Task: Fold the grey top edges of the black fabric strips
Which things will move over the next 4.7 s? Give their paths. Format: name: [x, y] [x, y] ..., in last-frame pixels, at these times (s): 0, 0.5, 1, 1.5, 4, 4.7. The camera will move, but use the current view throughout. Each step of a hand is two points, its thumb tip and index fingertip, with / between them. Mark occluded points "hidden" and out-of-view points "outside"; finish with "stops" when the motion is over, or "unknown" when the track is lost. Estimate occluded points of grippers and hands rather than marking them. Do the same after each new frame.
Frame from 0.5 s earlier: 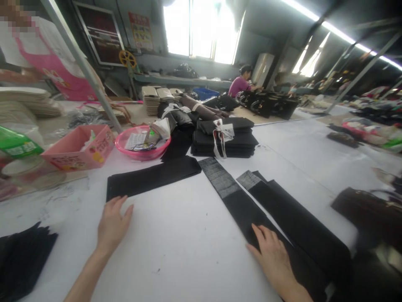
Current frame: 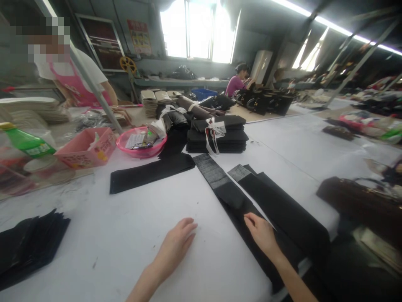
long black fabric strip with grey edge: [237, 210] [239, 208] [325, 212] [208, 272] [179, 273] [178, 274]
left hand: [192, 234]/[199, 227] [232, 215]/[229, 204] [231, 213]/[227, 204] [182, 249]/[187, 236] [163, 277]/[158, 260] [161, 281]/[156, 262]
right hand: [247, 217]/[243, 220] [247, 214]/[245, 219] [328, 194]/[325, 193] [197, 271]/[190, 275] [264, 204]/[263, 207] [266, 201]/[267, 204]

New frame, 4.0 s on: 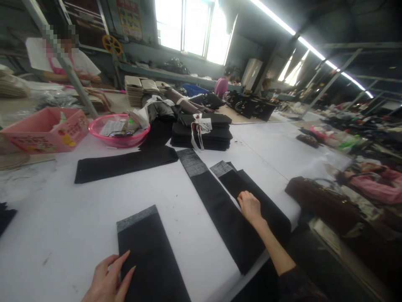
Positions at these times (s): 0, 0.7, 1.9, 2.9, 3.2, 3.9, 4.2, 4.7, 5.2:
long black fabric strip with grey edge: [150, 264] [148, 266] [140, 216] stops
black fabric strip with grey edge: [245, 197] [249, 202] [253, 200] [228, 206] [181, 258] hidden outside outside outside
left hand: [131, 269]/[127, 252] [128, 273]/[125, 254] [240, 206]/[236, 193] [235, 218]/[238, 211] [185, 230]/[190, 219] [127, 253]/[132, 232] [132, 267]/[135, 244] [150, 288]/[154, 260] outside/[147, 300]
right hand: [240, 198]/[239, 200] [242, 195]/[242, 197] [241, 191]/[239, 191] [235, 224]/[231, 216] [222, 231]/[223, 210] outside [165, 246]/[167, 233] [155, 217]/[155, 215] [151, 220]/[153, 223]

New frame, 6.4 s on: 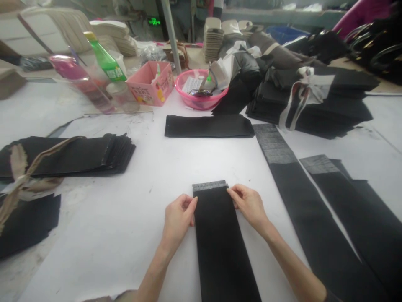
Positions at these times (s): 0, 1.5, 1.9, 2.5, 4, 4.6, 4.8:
black fabric strip with grey edge: [220, 247] [219, 236] stops

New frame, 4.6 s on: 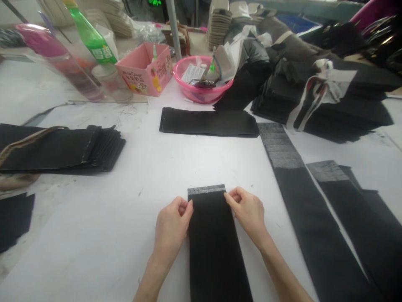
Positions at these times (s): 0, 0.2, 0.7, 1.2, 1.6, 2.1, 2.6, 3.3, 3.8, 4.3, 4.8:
black fabric strip with grey edge: [215, 249] [216, 249] [216, 254] [217, 263] [219, 268] [218, 268] [218, 268] [217, 268] [217, 264] stops
left hand: [192, 202]/[189, 214] [192, 202]/[189, 214] [191, 202]/[188, 213] [191, 206]/[193, 197] [197, 211]/[204, 198] [195, 202]/[198, 202] [193, 197]/[202, 188] [192, 200]/[190, 181] [188, 214]/[187, 202] stops
right hand: [228, 194]/[230, 201] [228, 194]/[230, 201] [227, 194]/[233, 198] [228, 194]/[231, 200] [232, 189]/[233, 189] [210, 191]/[209, 187] [210, 190]/[210, 186] [214, 192]/[211, 186] [219, 192]/[217, 184] [229, 197]/[228, 190] [223, 191]/[221, 184]

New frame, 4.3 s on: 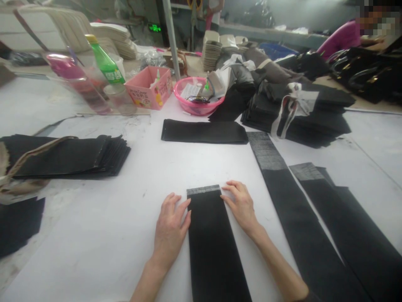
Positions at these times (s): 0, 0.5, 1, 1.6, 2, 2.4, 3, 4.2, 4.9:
long black fabric strip with grey edge: [203, 190] [203, 189] [203, 190] [204, 191] [205, 191] [204, 190] [207, 190] [214, 189] [213, 190]
left hand: [188, 211]/[191, 200] [187, 211]/[190, 201] [198, 195]/[199, 189] [199, 196]/[203, 192] [199, 196]/[204, 188] [200, 197]/[204, 191] [200, 199]/[207, 190] [201, 199]/[211, 189] [199, 198]/[210, 188]
right hand: [224, 195]/[223, 189] [218, 189]/[216, 183] [209, 190]/[209, 188] [210, 192]/[206, 193] [211, 193]/[205, 192] [210, 195]/[205, 192] [215, 192]/[211, 190] [223, 191]/[217, 188] [225, 190]/[218, 190]

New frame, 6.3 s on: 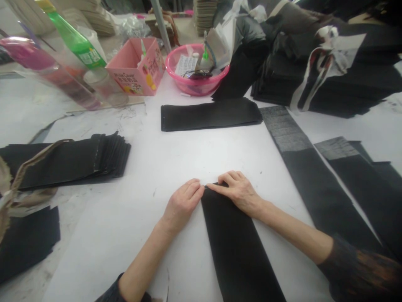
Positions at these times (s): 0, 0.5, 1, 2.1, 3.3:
long black fabric strip with grey edge: [212, 185] [213, 184] [213, 186] [238, 274] outside
black fabric strip with grey edge: [236, 247] [236, 242] [239, 243] [240, 277] outside
left hand: [200, 194]/[206, 189] [200, 196]/[206, 188] [200, 196]/[206, 187] [205, 200]/[207, 191] [161, 262]/[167, 260]
right hand: [221, 189]/[209, 185] [219, 190]/[206, 185] [226, 189]/[217, 182] [218, 191]/[216, 191] [286, 237]/[279, 243]

